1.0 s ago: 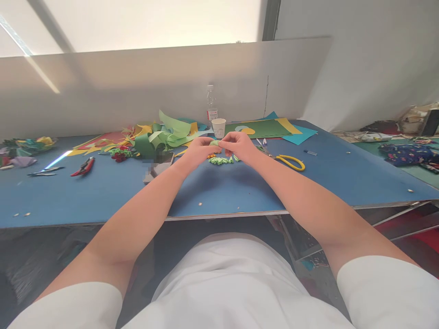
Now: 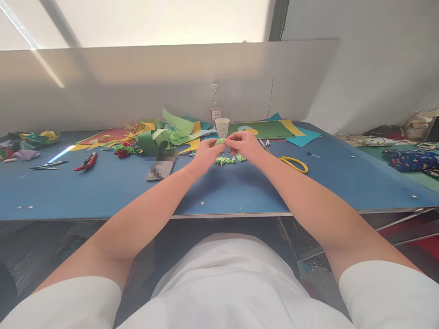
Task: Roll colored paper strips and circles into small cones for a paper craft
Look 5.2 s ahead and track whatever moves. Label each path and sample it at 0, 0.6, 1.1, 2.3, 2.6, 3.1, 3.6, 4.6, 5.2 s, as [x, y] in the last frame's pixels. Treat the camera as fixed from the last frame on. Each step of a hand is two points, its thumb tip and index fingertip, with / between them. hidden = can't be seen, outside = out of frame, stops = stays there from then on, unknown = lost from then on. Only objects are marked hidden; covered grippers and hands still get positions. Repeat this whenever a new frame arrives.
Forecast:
left hand: [228, 147]/[216, 152] [227, 146]/[220, 150] [227, 147]/[218, 150] [230, 147]/[224, 147] [231, 148]/[225, 143] [230, 148]/[225, 143] [229, 147]/[222, 142] stops

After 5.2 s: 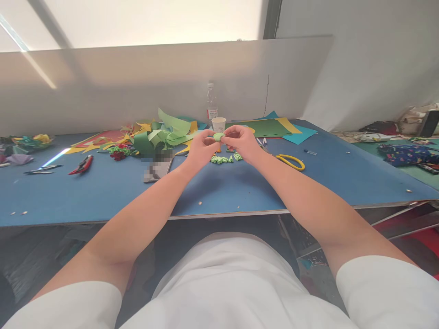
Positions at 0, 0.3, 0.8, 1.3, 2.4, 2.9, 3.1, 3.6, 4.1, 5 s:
small light green paper circle: [218, 136] [218, 135] [216, 133] [218, 135] [217, 137] [216, 135] [215, 133] [209, 132] [219, 138] [223, 139]
left hand: [226, 144]/[218, 140] [227, 143]/[220, 141] [222, 141]/[214, 142] [222, 142]/[215, 144] [223, 144]/[218, 145] [223, 142]/[217, 140] [222, 139]/[214, 140] [218, 137]/[203, 141] [227, 143]/[216, 143] [223, 144]/[221, 143]
right hand: [216, 140]/[225, 137] [215, 138]/[224, 135] [216, 138]/[222, 134] [218, 140]/[223, 137] [216, 141]/[223, 143] [213, 137]/[225, 138] [213, 141]/[222, 135] [215, 164]/[216, 150] [221, 142]/[224, 144] [220, 143]/[225, 143]

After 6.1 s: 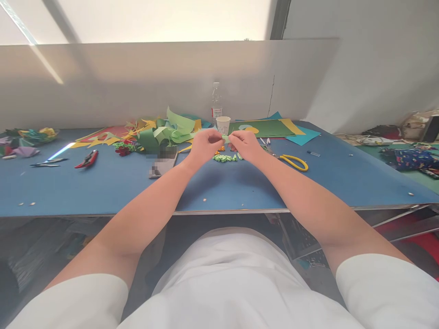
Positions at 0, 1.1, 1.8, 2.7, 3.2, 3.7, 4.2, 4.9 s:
left hand: [224, 143]/[221, 143] [224, 144]/[226, 143] [231, 142]/[225, 142] [225, 143]/[221, 141] [228, 140]/[222, 139] [228, 137]/[219, 142] [227, 138]/[214, 138] [228, 138]/[220, 139]
right hand: [228, 139]/[236, 147] [225, 143]/[229, 145] [223, 142]/[231, 143] [221, 143]/[228, 145] [224, 141]/[229, 144] [222, 139]/[228, 137] [219, 139]/[229, 130] [218, 149]/[226, 124]

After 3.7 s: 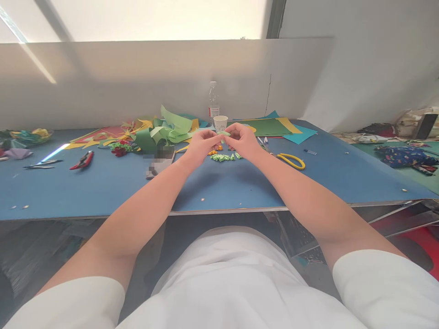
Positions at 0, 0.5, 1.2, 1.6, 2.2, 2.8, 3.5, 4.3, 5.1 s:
right hand: [219, 139]/[226, 136] [217, 139]/[227, 129] [215, 148]/[224, 123] [221, 140]/[224, 138] [221, 139]/[226, 142] [219, 137]/[225, 140] [218, 139]/[223, 140] stops

